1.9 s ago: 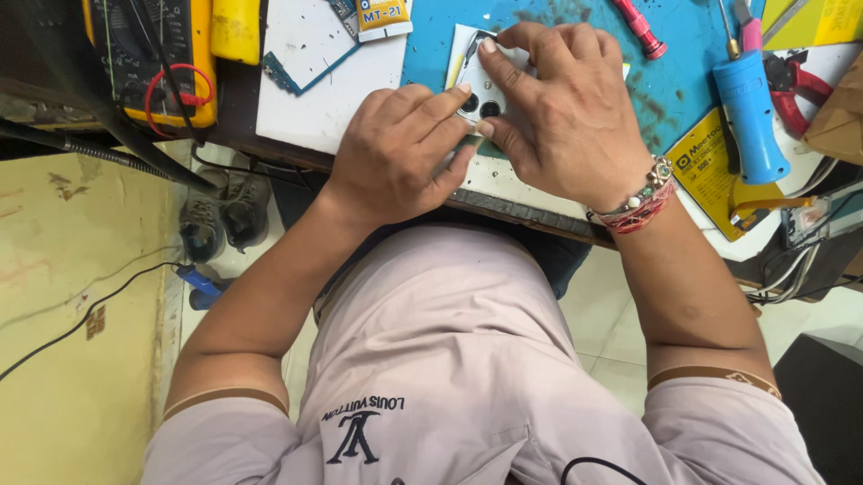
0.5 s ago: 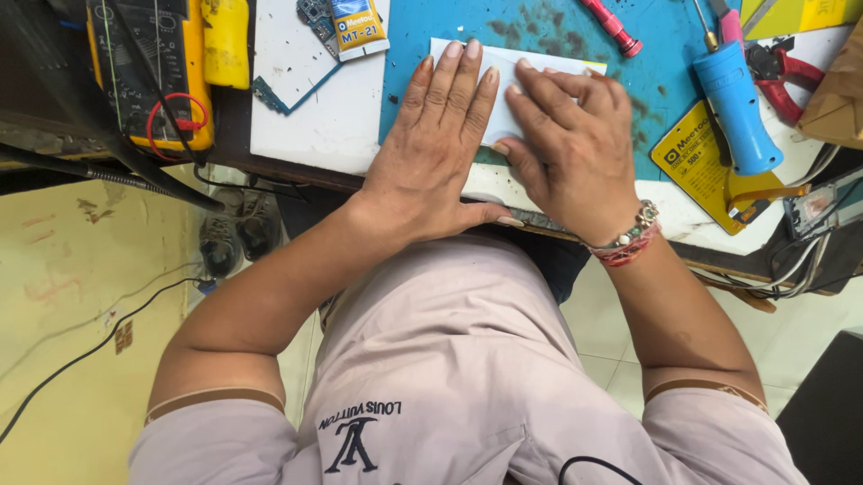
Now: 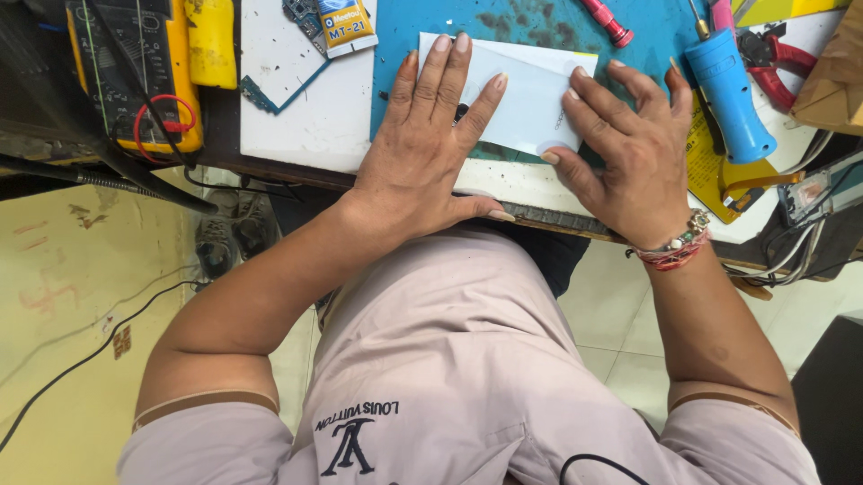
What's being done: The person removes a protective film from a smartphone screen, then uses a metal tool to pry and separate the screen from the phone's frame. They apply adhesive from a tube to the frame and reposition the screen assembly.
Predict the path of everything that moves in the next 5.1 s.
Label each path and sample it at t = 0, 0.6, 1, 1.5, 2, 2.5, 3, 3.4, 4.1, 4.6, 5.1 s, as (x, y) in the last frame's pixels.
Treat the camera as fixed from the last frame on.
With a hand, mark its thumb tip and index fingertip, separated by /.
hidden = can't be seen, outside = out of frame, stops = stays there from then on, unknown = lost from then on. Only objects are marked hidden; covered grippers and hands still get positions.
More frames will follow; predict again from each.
light blue smartphone body: (510, 100) (531, 113) (538, 117) (525, 110) (525, 107) (529, 106) (547, 114) (518, 107) (509, 112) (504, 110) (557, 112)
left hand: (505, 219)/(500, 75) (530, 229)/(535, 82) (526, 232)/(550, 96) (530, 239)/(548, 97) (527, 237)/(549, 95) (525, 231)/(547, 95) (519, 210)/(542, 86) (503, 191)/(487, 38) (467, 166)/(472, 48) (483, 176)/(455, 42) (463, 157)/(441, 43)
right hand: (548, 156)/(569, 107) (569, 174)/(593, 136) (548, 177)/(577, 138) (549, 173)/(577, 124) (540, 200)/(566, 160) (522, 214)/(555, 166) (485, 225)/(516, 160) (628, 165)/(670, 122) (523, 171)/(560, 125) (535, 129)/(529, 107) (576, 116)/(559, 106)

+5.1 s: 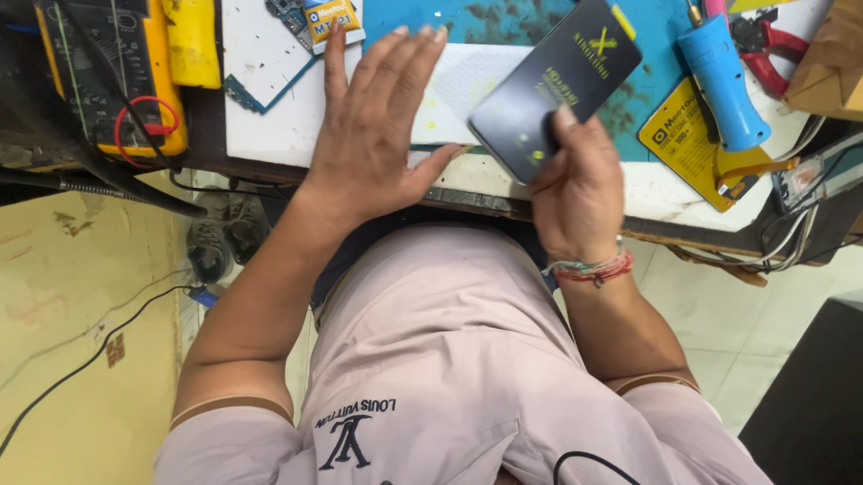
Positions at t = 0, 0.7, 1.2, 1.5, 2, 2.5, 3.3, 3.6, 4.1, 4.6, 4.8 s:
light blue smartphone body: (550, 105) (505, 127) (473, 124) stops
phone screen with yellow backing: (556, 89) (497, 95) (497, 94) (491, 91) (478, 89) (484, 86) stops
left hand: (456, 153)/(430, 37) (484, 150)/(492, 30) (467, 155)/(455, 32) (453, 151)/(418, 29) (455, 153)/(411, 26) (457, 159)/(415, 30) (457, 158)/(407, 25) (451, 162)/(432, 92) (451, 162)/(409, 97) (479, 184)/(495, 68) (468, 162)/(437, 31)
right hand: (570, 108)/(553, 98) (562, 133)/(591, 92) (560, 133)/(590, 98) (470, 169)/(502, 119) (445, 183)/(467, 101) (504, 141)/(541, 85) (494, 136)/(537, 89) (485, 149)/(525, 111) (512, 131)/(552, 87) (505, 139)/(540, 97) (501, 142)/(537, 96)

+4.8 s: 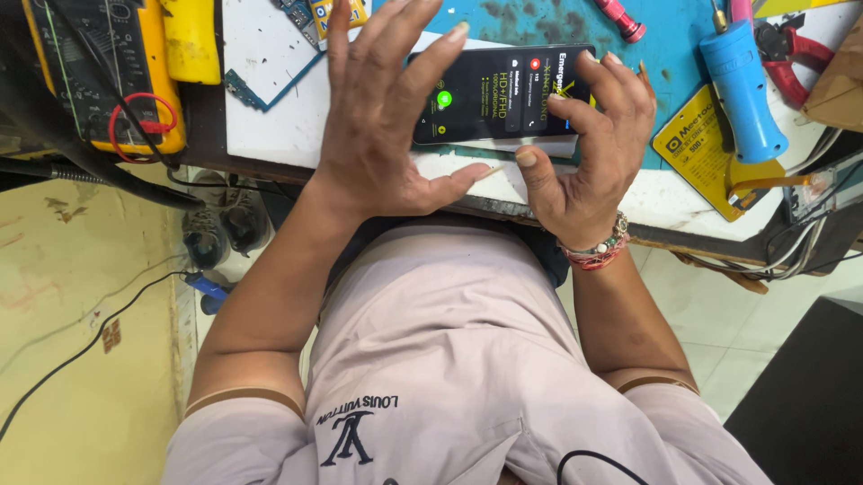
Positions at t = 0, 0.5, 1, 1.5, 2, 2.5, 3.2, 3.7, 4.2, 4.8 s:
phone screen with yellow backing: (502, 94) (494, 96) (494, 96) (498, 96) (498, 94) (486, 100) (490, 99) (500, 96) (503, 95) (531, 104)
left hand: (480, 169)/(455, 36) (458, 155)/(416, 51) (455, 164)/(414, 57) (455, 162)/(419, 56) (457, 158)/(420, 55) (457, 156)/(420, 57) (458, 157)/(420, 55) (458, 157)/(418, 54) (457, 159)/(429, 57) (486, 166)/(464, 48)
right hand: (515, 150)/(554, 103) (443, 181)/(481, 106) (497, 148)/(542, 89) (478, 152)/(525, 83) (458, 178)/(494, 115) (442, 155)/(480, 71) (435, 197)/(457, 128) (476, 165)/(515, 58) (617, 111)/(637, 86) (626, 98)/(662, 83)

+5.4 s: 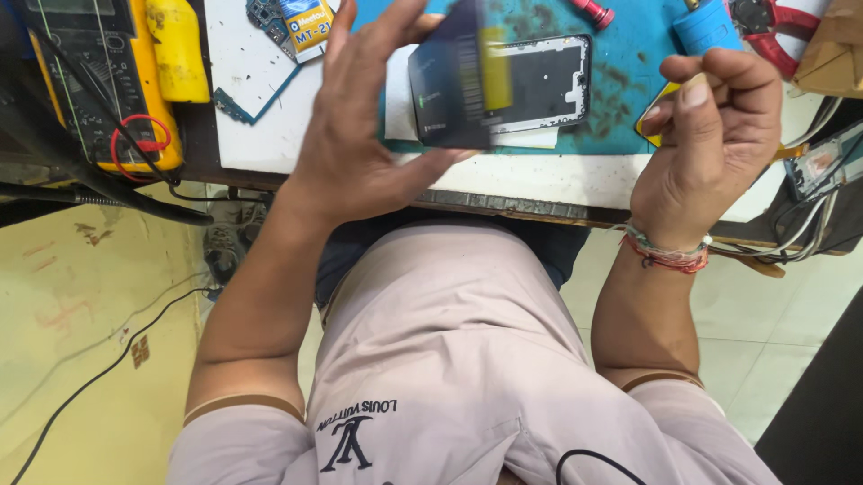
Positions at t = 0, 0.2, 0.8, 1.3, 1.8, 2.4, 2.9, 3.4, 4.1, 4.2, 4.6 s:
light blue smartphone body: (523, 86) (523, 86) (523, 86) (523, 86) (493, 85) (480, 74) (491, 73) (502, 87) stops
phone screen with yellow backing: (458, 78) (348, 107) (317, 116) (325, 115) (335, 116) stops
left hand: (471, 155)/(418, 1) (411, 158)/(339, 34) (273, 137)/(258, 103) (263, 135)/(222, 105) (282, 124)/(230, 99) (528, 201)/(537, 88) (527, 206)/(538, 94) (525, 213)/(538, 94) stops
right hand: (699, 83)/(709, 71) (675, 91)/(689, 82) (639, 97)/(665, 85) (570, 112)/(596, 94) (545, 117)/(564, 103) (549, 59)/(568, 28) (526, 67)/(539, 39) (744, 18)/(755, 2) (854, 13)/(829, 34) (851, 28)/(814, 47) (654, 4)/(650, 8)

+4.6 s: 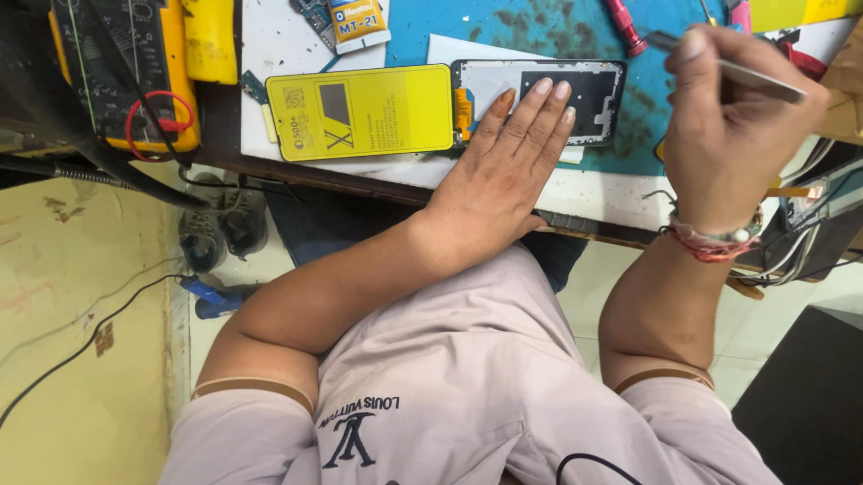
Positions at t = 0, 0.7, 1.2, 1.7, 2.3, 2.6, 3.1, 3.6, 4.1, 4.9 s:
light blue smartphone body: (537, 102) (481, 87) (476, 94) (491, 90) (519, 96) (534, 99) (479, 100) (538, 102) (532, 105) (539, 100)
metal tweezers: (728, 69) (551, 87) (539, 90) (549, 109) (699, 117) (649, 118) (550, 89) (733, 80) (758, 118) (672, 163)
left hand: (539, 226)/(566, 111) (528, 222)/(536, 143) (529, 223)/(534, 145) (542, 224)/(548, 142) unknown
right hand: (695, 35)/(688, 38) (506, 69)/(509, 59) (496, 78)/(499, 65) (518, 91)/(514, 78) (664, 84)/(669, 79) (599, 90)/(610, 77) (495, 79)/(504, 66) (665, 65)/(670, 64) (722, 84)/(716, 96) (648, 119)/(665, 101)

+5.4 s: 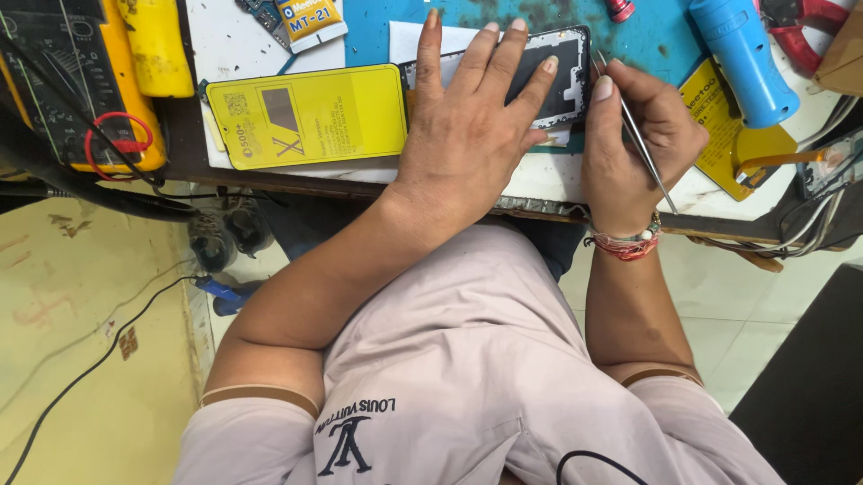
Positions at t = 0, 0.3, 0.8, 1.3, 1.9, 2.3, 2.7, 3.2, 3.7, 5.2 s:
metal tweezers: (635, 132) (637, 126) (672, 106) (666, 110) (641, 98) (624, 93) (589, 121) (589, 125) (618, 124) (626, 190)
right hand: (607, 81)/(614, 67) (606, 62)/(611, 54) (623, 61)/(639, 37) (613, 59)/(622, 52) (585, 52)/(588, 50) (569, 48)/(579, 46) (564, 79)/(566, 62) (573, 78)/(569, 58) (600, 55)/(603, 48) (605, 139)/(606, 117)

